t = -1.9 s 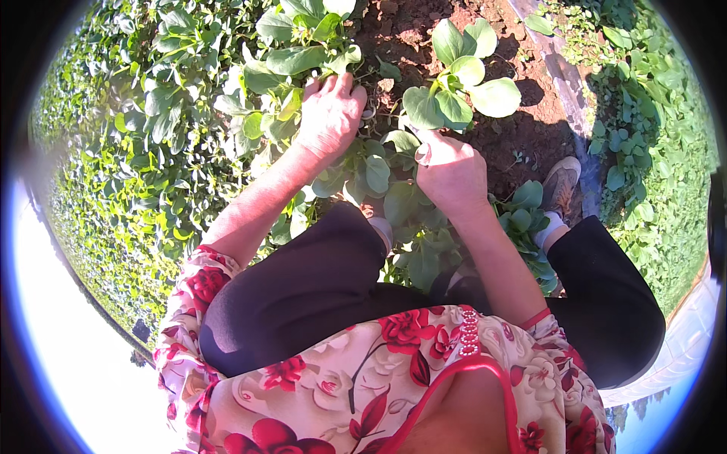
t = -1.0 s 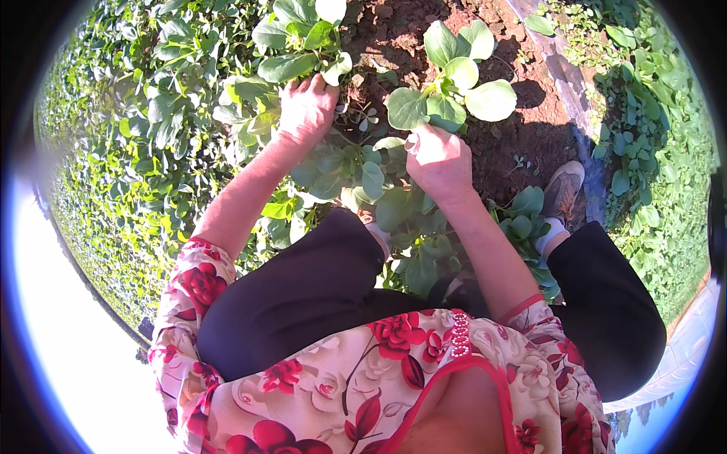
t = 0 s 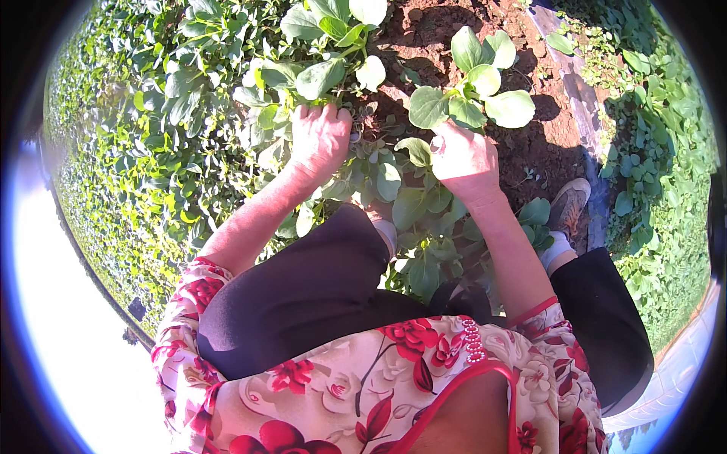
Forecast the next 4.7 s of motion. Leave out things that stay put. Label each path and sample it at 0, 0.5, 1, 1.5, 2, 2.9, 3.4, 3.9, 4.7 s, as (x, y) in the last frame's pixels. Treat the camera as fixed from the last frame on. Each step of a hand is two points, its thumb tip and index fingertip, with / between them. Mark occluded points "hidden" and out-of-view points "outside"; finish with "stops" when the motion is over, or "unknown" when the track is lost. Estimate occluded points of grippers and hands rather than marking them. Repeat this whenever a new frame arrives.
small metal weeding knife: (435, 138) (399, 97) (382, 89) (392, 97) (370, 95) (373, 105) (373, 101) (367, 107) (371, 80)
bunch of small-leaved weeds: hidden hidden hidden hidden hidden (338, 107) (337, 107) (328, 111) (311, 104)
left hand: (341, 132)/(339, 128) (345, 97)/(345, 83) (346, 81)/(341, 52) (339, 79)/(339, 60) (327, 98)/(331, 80) (334, 110)/(335, 91) (333, 111)/(333, 92) (324, 113)/(322, 98) (323, 80)/(312, 77)
right hand: (439, 142)/(435, 133) (420, 118)/(413, 110) (378, 98)/(378, 100) (417, 118)/(405, 107) (394, 112)/(378, 95) (375, 109)/(369, 99) (376, 105)/(369, 93) (384, 122)/(379, 109) (370, 77)/(376, 79)

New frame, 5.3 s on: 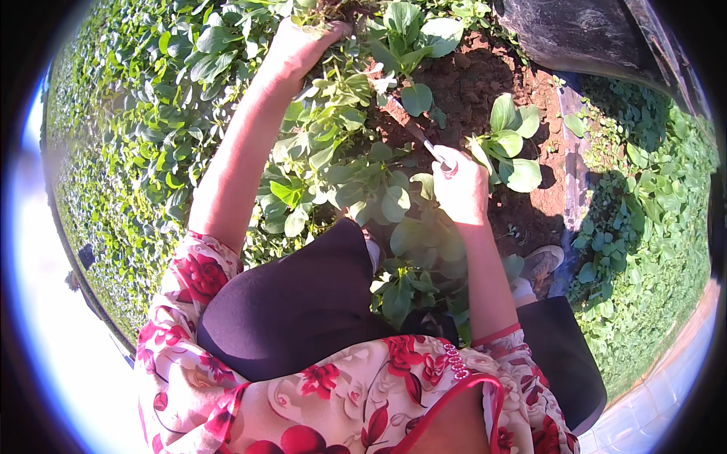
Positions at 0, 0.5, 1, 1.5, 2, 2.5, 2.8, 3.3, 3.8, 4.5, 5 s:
small metal weeding knife: (413, 128) (408, 156) (430, 147) (436, 172) (426, 155) (405, 170) (411, 163) (397, 155) (375, 153) (380, 145) (377, 153)
right hand: (439, 162)/(438, 147) (434, 190)/(431, 179) (456, 185)/(459, 165) (446, 187)/(448, 172) (440, 165)/(438, 154) (422, 182)/(415, 173) (424, 173)/(416, 162) (393, 164)/(393, 159) (402, 185)/(398, 169) (399, 184)/(399, 171) (383, 173)/(391, 171)

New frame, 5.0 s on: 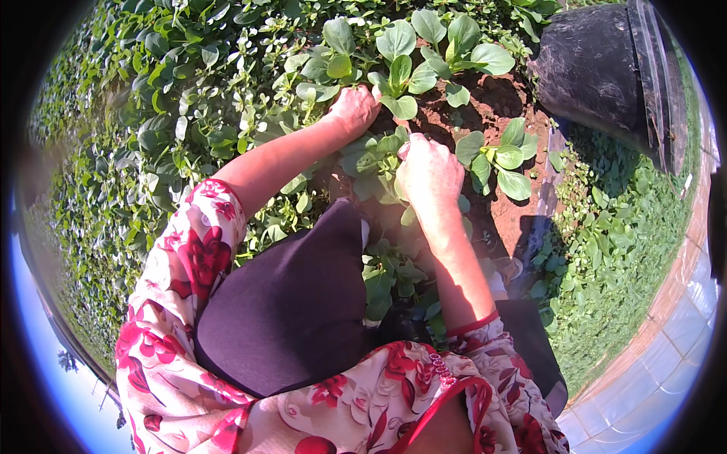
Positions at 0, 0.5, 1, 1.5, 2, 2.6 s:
small metal weeding knife: (407, 134) (415, 138) (422, 143) (414, 148) (391, 146) (403, 157)
left hand: (373, 106)/(375, 93) (377, 115)/(378, 103) (352, 125)/(354, 117) (351, 117)/(345, 112) (354, 120)/(345, 113) (363, 155)/(344, 134)
right hand: (408, 153)/(414, 154) (407, 147)/(408, 140) (427, 153)/(429, 142) (429, 159)/(429, 149) (391, 150)/(394, 152) (423, 194)/(422, 183)

